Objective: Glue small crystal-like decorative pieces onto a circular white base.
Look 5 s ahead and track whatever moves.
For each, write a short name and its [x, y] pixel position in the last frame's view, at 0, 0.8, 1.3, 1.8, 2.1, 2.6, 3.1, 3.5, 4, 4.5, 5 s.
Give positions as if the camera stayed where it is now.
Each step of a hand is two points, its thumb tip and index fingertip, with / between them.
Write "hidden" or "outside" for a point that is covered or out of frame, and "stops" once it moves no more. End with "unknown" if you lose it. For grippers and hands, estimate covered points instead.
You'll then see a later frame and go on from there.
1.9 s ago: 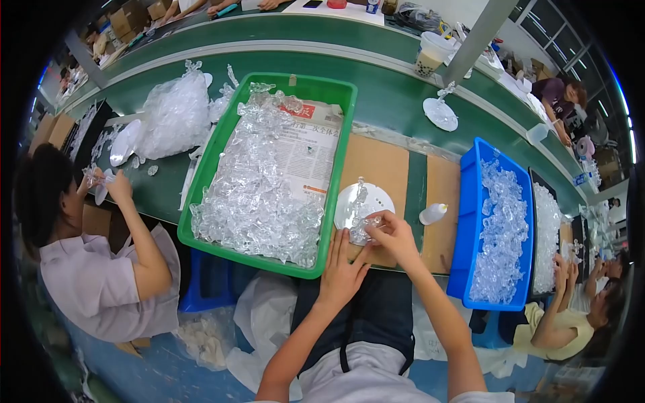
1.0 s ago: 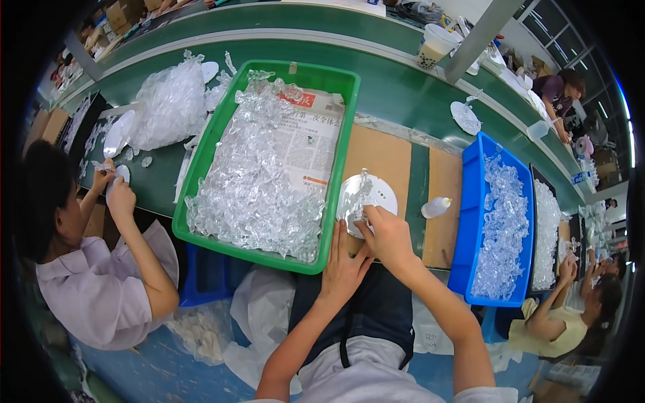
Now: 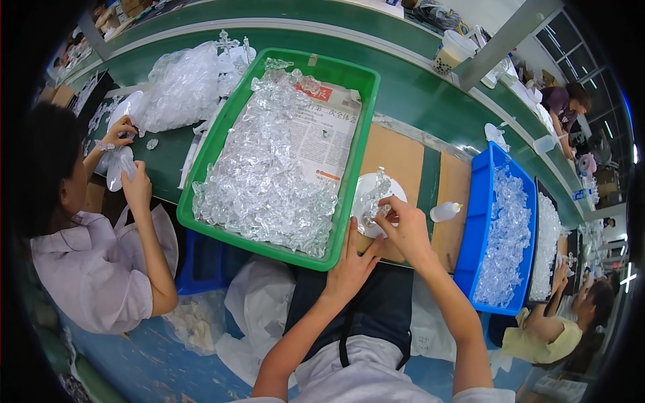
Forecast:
white round base with crystal cross: [379, 205] [367, 202] [366, 203] [368, 203] [368, 204] [368, 204] [370, 205] [369, 205] [374, 203] [375, 206] [371, 207]
white round base with crystal cross: [240, 57] [240, 57] [240, 57] [240, 57] [240, 57] [240, 57] [240, 57] [240, 57] [240, 57] [400, 81] [416, 129]
clear crystal piece: hidden hidden hidden hidden [485, 234] [498, 244] [388, 217] [389, 216] [393, 219] [386, 218] [382, 219]
left hand: [376, 259]/[382, 232] [370, 250]/[372, 225] [365, 250]/[370, 226] [366, 249]/[372, 226] [368, 249]/[374, 226] [367, 250]/[374, 227] [369, 251]/[370, 232] [369, 251]/[370, 231] [379, 238]/[380, 218] [377, 237]/[381, 220] [374, 240]/[377, 223]
right hand: [375, 218]/[381, 203] [476, 227]/[474, 216] [490, 238]/[489, 225] [485, 241]/[488, 233] [483, 241]/[485, 230] [493, 249]/[501, 235] [391, 215]/[399, 207] [389, 216]/[399, 207] [391, 220]/[402, 208] [401, 75]/[410, 64] [426, 124]/[425, 121]

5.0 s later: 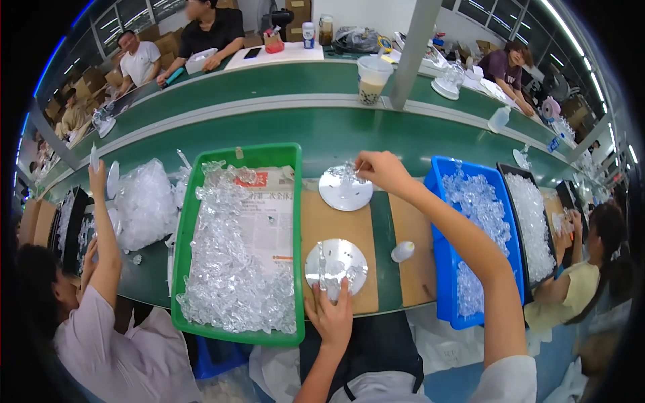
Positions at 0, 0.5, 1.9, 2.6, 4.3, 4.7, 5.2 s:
white round base with crystal cross: [336, 268] [334, 267] hidden [331, 269] [334, 269] [333, 267] [339, 256]
small glue bottle: [402, 252] [402, 252] [386, 292] [385, 297] [405, 257] stops
clear crystal figurine: [331, 283] [330, 280] hidden [324, 282] [329, 280] [328, 277] [339, 264]
clear crystal piece: [350, 275] [350, 273] hidden [346, 275] [349, 272] [349, 272] [360, 261]
right hand: [359, 173]/[358, 170] [396, 261]/[417, 242] [377, 300]/[382, 283] [377, 305]/[380, 288] [389, 270]/[407, 256] [406, 283]/[415, 254] [372, 233]/[365, 229]

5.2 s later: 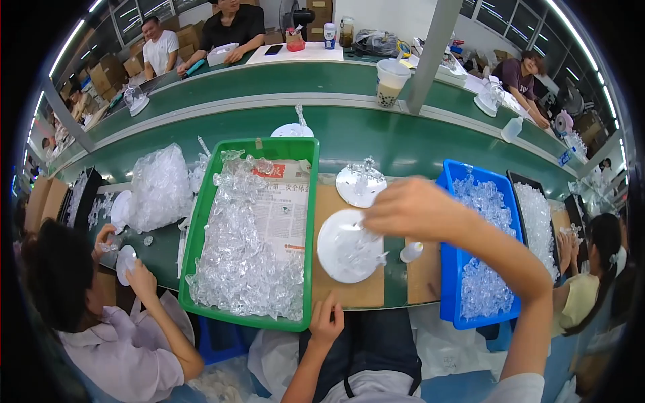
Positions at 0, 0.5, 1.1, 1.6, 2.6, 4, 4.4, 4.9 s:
white round base with crystal cross: [350, 246] [373, 238] [369, 256] [363, 262] [442, 141] [474, 160] stops
white round base with crystal cross: [292, 132] [292, 132] [292, 132] [292, 132] [292, 132] [292, 132] [292, 132] [362, 264]
clear crystal figurine: [349, 254] [369, 255] [369, 269] [367, 275] hidden hidden hidden hidden
clear crystal piece: [369, 253] [390, 256] [391, 275] [387, 276] hidden hidden hidden hidden
clear crystal figurine: hidden hidden hidden hidden hidden [249, 232] [374, 277] [371, 276]
left hand: [333, 301]/[330, 290] [387, 278]/[348, 246] [375, 279]/[355, 262] [370, 286]/[356, 270] [384, 255]/[341, 223] [253, 240]/[254, 233] [359, 300]/[346, 278] [362, 305]/[358, 288]
right hand: [383, 224]/[377, 219] [440, 213]/[424, 209] [402, 290]/[416, 259] [374, 288]/[377, 264] [464, 123]/[464, 115] [379, 237]/[358, 213] [373, 290]/[369, 272] [372, 278]/[371, 270]

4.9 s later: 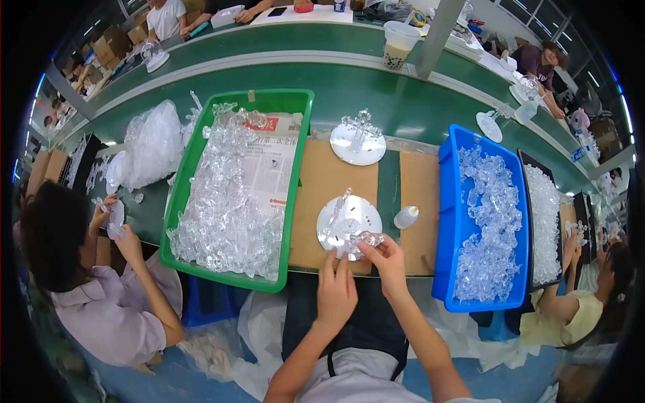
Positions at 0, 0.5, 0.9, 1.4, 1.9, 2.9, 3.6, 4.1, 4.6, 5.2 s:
small glue bottle: [406, 217] [406, 217] [406, 217] [406, 217] [406, 217] [406, 214] [389, 253] [375, 282] [381, 276] [383, 282]
clear crystal figurine: [363, 242] [343, 239] [344, 237] [344, 238] [344, 238] [338, 239] stops
clear crystal piece: hidden hidden hidden [460, 197] [371, 241] [359, 241] stops
left hand: [350, 274]/[347, 254] [344, 277]/[344, 260] [351, 277]/[350, 249] [348, 277]/[350, 252] [349, 273]/[348, 253] [345, 258]/[346, 241] stops
right hand: [363, 244]/[363, 236] [336, 241]/[348, 237] [352, 257]/[358, 236] [459, 198]/[464, 194] [386, 243]/[388, 233] [394, 225]/[416, 211] unknown

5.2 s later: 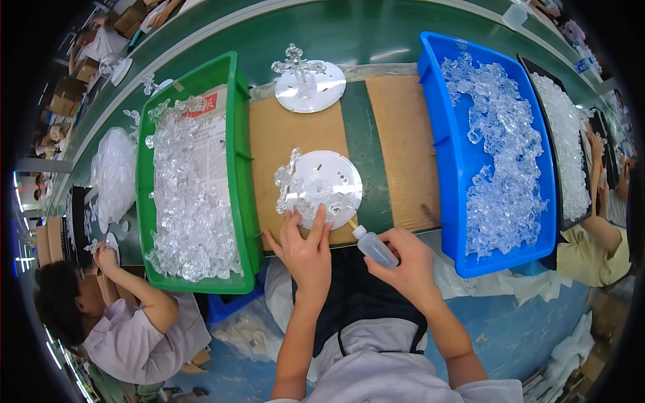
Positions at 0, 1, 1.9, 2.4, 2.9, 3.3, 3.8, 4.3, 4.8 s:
white round base with crystal cross: [322, 189] [316, 194] [317, 196] [300, 196] [346, 14] [429, 27] stops
white round base with crystal cross: [161, 88] [161, 88] [161, 88] [161, 88] [161, 88] [161, 88] [263, 98] [314, 193] [314, 193]
small glue bottle: [376, 249] [340, 253] [394, 174] [389, 167] [384, 159] stops
clear crystal figurine: hidden hidden hidden hidden hidden hidden hidden [193, 184] [356, 218]
left hand: [326, 227]/[323, 207] [309, 212]/[301, 195] [309, 216]/[299, 198] [305, 234]/[300, 221] [308, 230]/[294, 223] [314, 233]/[300, 225] [309, 303]/[308, 280] [207, 188]/[195, 175] [317, 251]/[307, 225]
right hand: [371, 258]/[381, 243] [334, 262]/[351, 249] [380, 189]/[401, 167] [344, 191]/[313, 168] outside [289, 21]/[306, 10] [320, 11]/outside [325, 187]/[279, 150] [353, 232]/[347, 211]

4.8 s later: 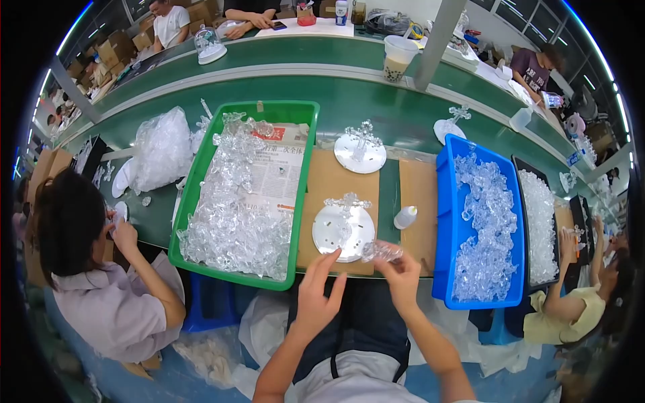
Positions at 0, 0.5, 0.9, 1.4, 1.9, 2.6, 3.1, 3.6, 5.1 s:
small glue bottle: [405, 218] [405, 218] [405, 218] [405, 218] [405, 218] [405, 218] [405, 218] [405, 218] [359, 297]
clear crystal figurine: [380, 251] [349, 251] [337, 249] stops
clear crystal piece: hidden hidden hidden hidden hidden [371, 271] [354, 259] stops
left hand: [341, 273]/[339, 252] [345, 276]/[339, 262] [347, 284]/[347, 272] [336, 288]/[342, 273] [340, 286]/[341, 262] [343, 283]/[344, 262] [341, 283]/[340, 264] [341, 281]/[338, 260] [334, 272]/[334, 257]
right hand: [371, 265]/[371, 247] [344, 255]/[349, 248] [331, 253]/[344, 249] [331, 252]/[345, 248] [375, 262]/[376, 240] [372, 275]/[372, 258] [364, 264]/[357, 252] [361, 264]/[350, 255] [348, 303]/[362, 290]

